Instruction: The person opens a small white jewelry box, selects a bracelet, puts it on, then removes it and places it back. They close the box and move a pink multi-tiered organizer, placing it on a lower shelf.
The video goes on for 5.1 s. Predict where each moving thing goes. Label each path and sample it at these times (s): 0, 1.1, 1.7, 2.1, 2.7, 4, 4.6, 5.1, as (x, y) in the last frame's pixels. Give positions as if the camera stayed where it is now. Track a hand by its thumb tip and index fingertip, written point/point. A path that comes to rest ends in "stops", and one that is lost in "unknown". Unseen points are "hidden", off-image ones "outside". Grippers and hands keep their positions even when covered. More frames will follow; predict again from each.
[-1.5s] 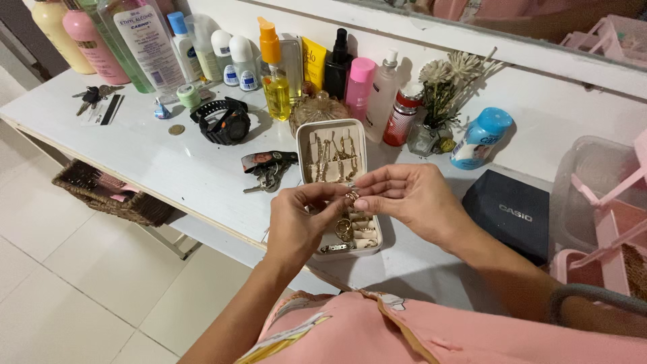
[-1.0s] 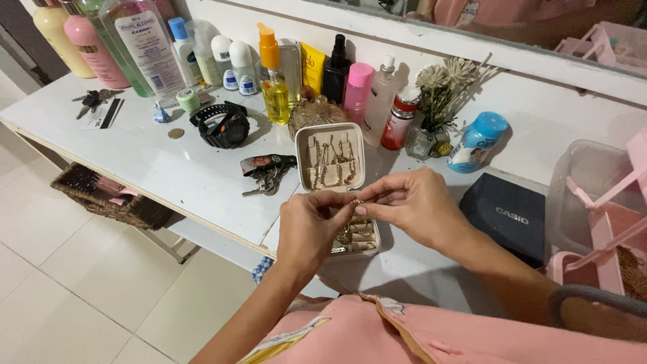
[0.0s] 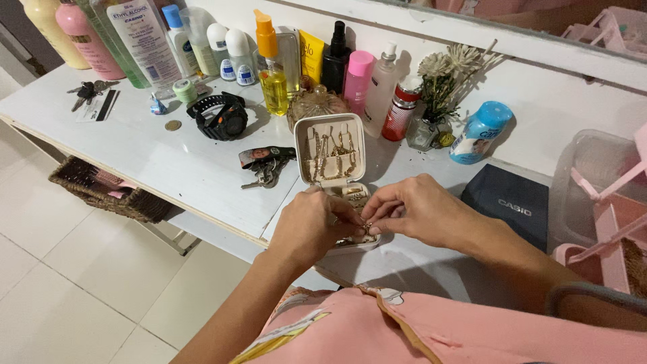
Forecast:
left hand: (359, 235)/(355, 223) (352, 236)/(355, 229) (351, 238)/(353, 231) (353, 238)/(351, 228) (331, 243)/(344, 230) (333, 215)/(333, 200) (329, 214)/(312, 209) (342, 193)/(338, 173)
right hand: (376, 228)/(364, 215) (373, 231)/(370, 219) (373, 231)/(370, 219) (371, 232)/(368, 217) (388, 228)/(375, 226) (361, 207)/(371, 203) (371, 190)/(375, 187) (355, 174)/(349, 184)

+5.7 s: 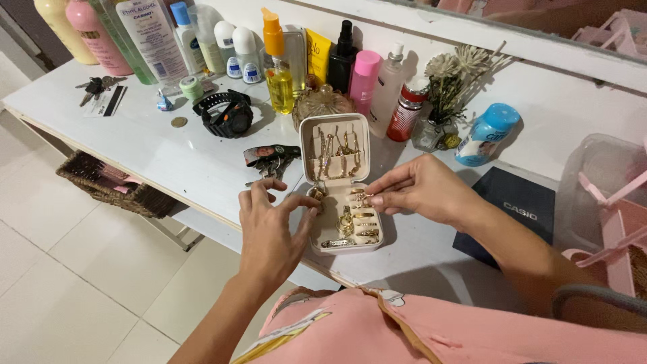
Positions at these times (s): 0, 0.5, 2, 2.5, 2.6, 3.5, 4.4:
gold hoop earring: (365, 196) (355, 198) (349, 192) (341, 192) (342, 192) (345, 194) (325, 215)
left hand: (313, 214)/(313, 204) (327, 222)/(319, 205) (332, 210)/(322, 200) (334, 208)/(327, 197) (335, 207)/(328, 196) (315, 218)/(286, 188) (312, 217)/(302, 203)
right hand: (374, 202)/(367, 193) (360, 204)/(357, 178) (355, 196)/(352, 182) (348, 200)/(340, 186) (349, 199)/(341, 188) (350, 191)/(350, 181) (325, 216)/(325, 205)

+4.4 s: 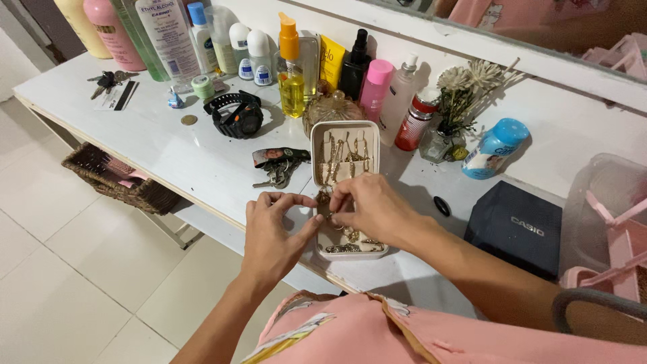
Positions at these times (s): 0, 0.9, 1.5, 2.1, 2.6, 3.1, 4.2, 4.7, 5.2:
gold bracelet with flower charms: (350, 234) (350, 234) (350, 234) (350, 234) (352, 229) (354, 224) (365, 184) (379, 184) (364, 198)
left hand: (321, 221)/(312, 206) (327, 212)/(326, 202) (334, 225)/(338, 210) (334, 227)/(336, 216) (350, 238)/(347, 220) (354, 240)/(347, 218) (348, 179)/(361, 188) (352, 189)/(391, 203) (387, 213)/(394, 214)
right hand: (335, 221)/(335, 210) (350, 199)/(336, 191) (359, 198)/(350, 191) (369, 198)/(362, 190) (370, 198)/(363, 191) (370, 206)/(362, 197) (385, 186)/(373, 193) (401, 160)/(387, 175) (374, 182)/(372, 193)

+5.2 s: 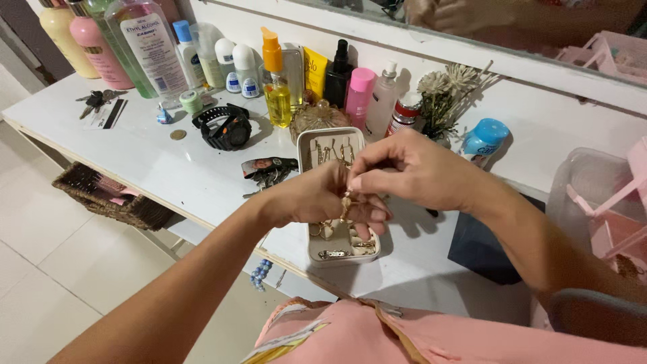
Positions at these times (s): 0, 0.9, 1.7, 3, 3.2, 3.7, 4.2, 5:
gold bracelet with flower charms: (347, 202) (330, 169) (301, 168) (347, 192) (347, 192) (346, 181) (322, 189) (329, 174)
left hand: (372, 216)/(379, 216) (302, 130)/(334, 122) (308, 108)/(347, 108) (417, 135)/(414, 111) (396, 151)/(399, 131) (381, 212)/(395, 184) (376, 195)/(399, 139) (379, 170)/(395, 113)
right hand: (355, 187)/(354, 197) (354, 173)/(358, 151) (329, 213)/(317, 212) (356, 226)/(346, 235) (346, 220)/(346, 238) (342, 191)/(345, 178) (342, 207)/(353, 194) (358, 211)/(366, 204)

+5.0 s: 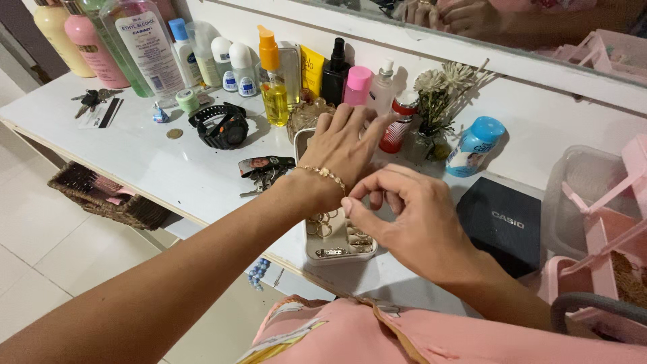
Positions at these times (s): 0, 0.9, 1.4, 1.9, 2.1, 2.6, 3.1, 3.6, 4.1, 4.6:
gold bracelet with flower charms: (325, 173) (343, 190) (336, 220) (333, 215) (333, 209) (332, 222) (338, 224) (358, 213) (376, 201) (351, 184)
left hand: (375, 169)/(391, 112) (452, 233)/(477, 116) (413, 284)/(464, 195) (412, 272)/(459, 188) (417, 252)/(453, 176) (389, 223)/(407, 163) (355, 249)/(384, 202) (360, 226)/(378, 209) (360, 225)/(376, 217) (336, 182)/(352, 200)
right hand: (354, 210)/(361, 203) (367, 197)/(336, 191) (422, 282)/(471, 206) (390, 242)/(362, 202) (376, 218)/(364, 195) (401, 243)/(424, 261) (346, 234)/(350, 224) (366, 221)/(361, 215) (373, 189)/(369, 185) (373, 178)/(353, 172)

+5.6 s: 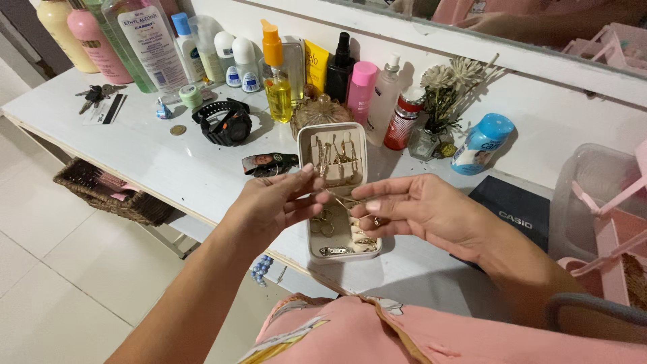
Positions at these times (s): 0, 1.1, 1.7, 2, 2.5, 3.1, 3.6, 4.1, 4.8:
gold bracelet with flower charms: (354, 205) (352, 206) (354, 204) (356, 201) (357, 197) (356, 205) (342, 216) (337, 219) (342, 235)
left hand: (305, 167)/(317, 180) (343, 214)/(342, 205) (342, 196)/(344, 190) (343, 193)/(342, 189) (319, 170)/(318, 164) (306, 174)/(307, 169) (318, 187)/(319, 180) (317, 199)/(319, 192) (325, 237)/(319, 229)
right hand: (374, 205)/(357, 198) (367, 208)/(352, 201) (358, 196)/(353, 213) (359, 194)/(354, 204) (363, 186)/(354, 199) (358, 198)/(355, 213) (353, 227)/(347, 216) (346, 221)/(341, 210) (355, 231)/(351, 215)

